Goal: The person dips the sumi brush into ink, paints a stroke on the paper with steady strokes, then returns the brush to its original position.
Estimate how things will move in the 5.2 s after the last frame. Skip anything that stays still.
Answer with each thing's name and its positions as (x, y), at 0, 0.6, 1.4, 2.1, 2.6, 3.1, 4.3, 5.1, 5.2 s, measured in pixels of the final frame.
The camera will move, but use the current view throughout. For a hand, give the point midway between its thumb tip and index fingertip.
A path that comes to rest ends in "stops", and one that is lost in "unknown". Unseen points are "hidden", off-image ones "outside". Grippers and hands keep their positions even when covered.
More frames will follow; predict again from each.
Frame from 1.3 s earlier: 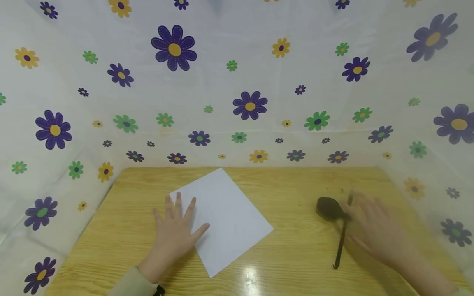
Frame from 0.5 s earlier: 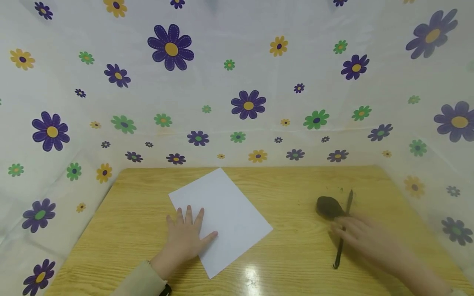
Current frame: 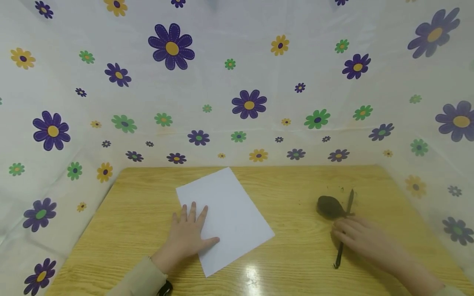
white sheet of paper: (224, 217) (232, 216) (245, 215) (246, 216) (248, 216) stops
long dark sumi brush: (344, 228) (343, 227) (344, 227) (350, 216) (355, 203) (365, 196) (383, 193) (377, 195) (376, 195)
left hand: (214, 220) (223, 216) (235, 217) (238, 221) (239, 220) unknown
right hand: (339, 230) (340, 230) (340, 228) (346, 220) (355, 208) (354, 187) (376, 189) (371, 194) (369, 194)

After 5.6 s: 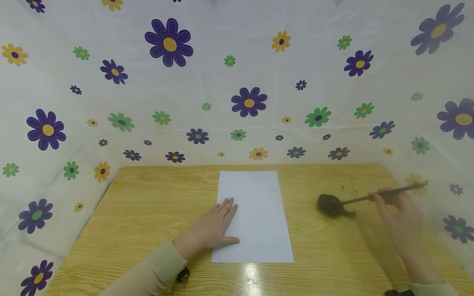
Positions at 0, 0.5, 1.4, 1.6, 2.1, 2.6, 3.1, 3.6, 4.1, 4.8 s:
long dark sumi brush: (378, 195) (379, 196) (389, 195) (393, 195) (387, 195) (398, 196) (390, 197) (399, 197) (396, 198) (405, 194)
right hand: (372, 192) (374, 192) (385, 192) (389, 191) (382, 192) (389, 194) (385, 194) (392, 195) (389, 196) (397, 193)

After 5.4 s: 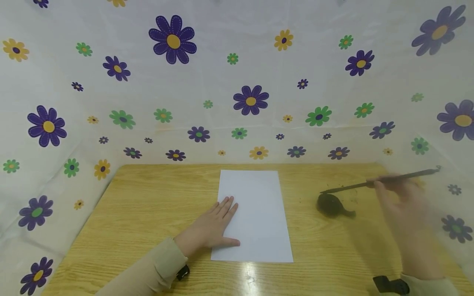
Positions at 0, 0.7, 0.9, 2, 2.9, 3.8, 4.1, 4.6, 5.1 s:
long dark sumi brush: (378, 182) (335, 174) (325, 172) (284, 174) (271, 179) stops
right hand: (371, 178) (333, 172) (322, 170) (284, 171) (270, 178) stops

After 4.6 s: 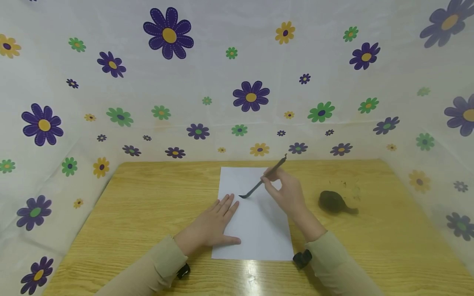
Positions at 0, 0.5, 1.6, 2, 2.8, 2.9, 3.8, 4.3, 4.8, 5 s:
long dark sumi brush: (265, 178) (268, 177) (289, 176) (294, 177) (295, 178) (295, 178) (294, 178) (299, 174) (310, 171) (316, 168)
right hand: (265, 176) (268, 175) (287, 175) (292, 176) (293, 178) (293, 178) (292, 177) (297, 174) (306, 169) (312, 168)

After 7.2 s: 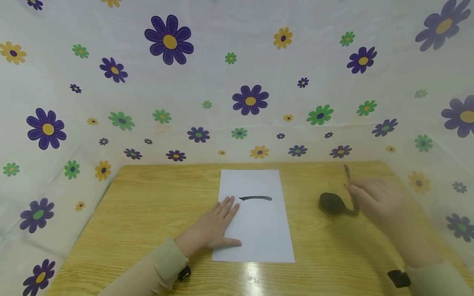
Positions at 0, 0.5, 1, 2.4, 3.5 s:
long dark sumi brush: (353, 191) (356, 203) (357, 212) (350, 226) hidden
right hand: (350, 187) (358, 202) (356, 211) (349, 229) unknown

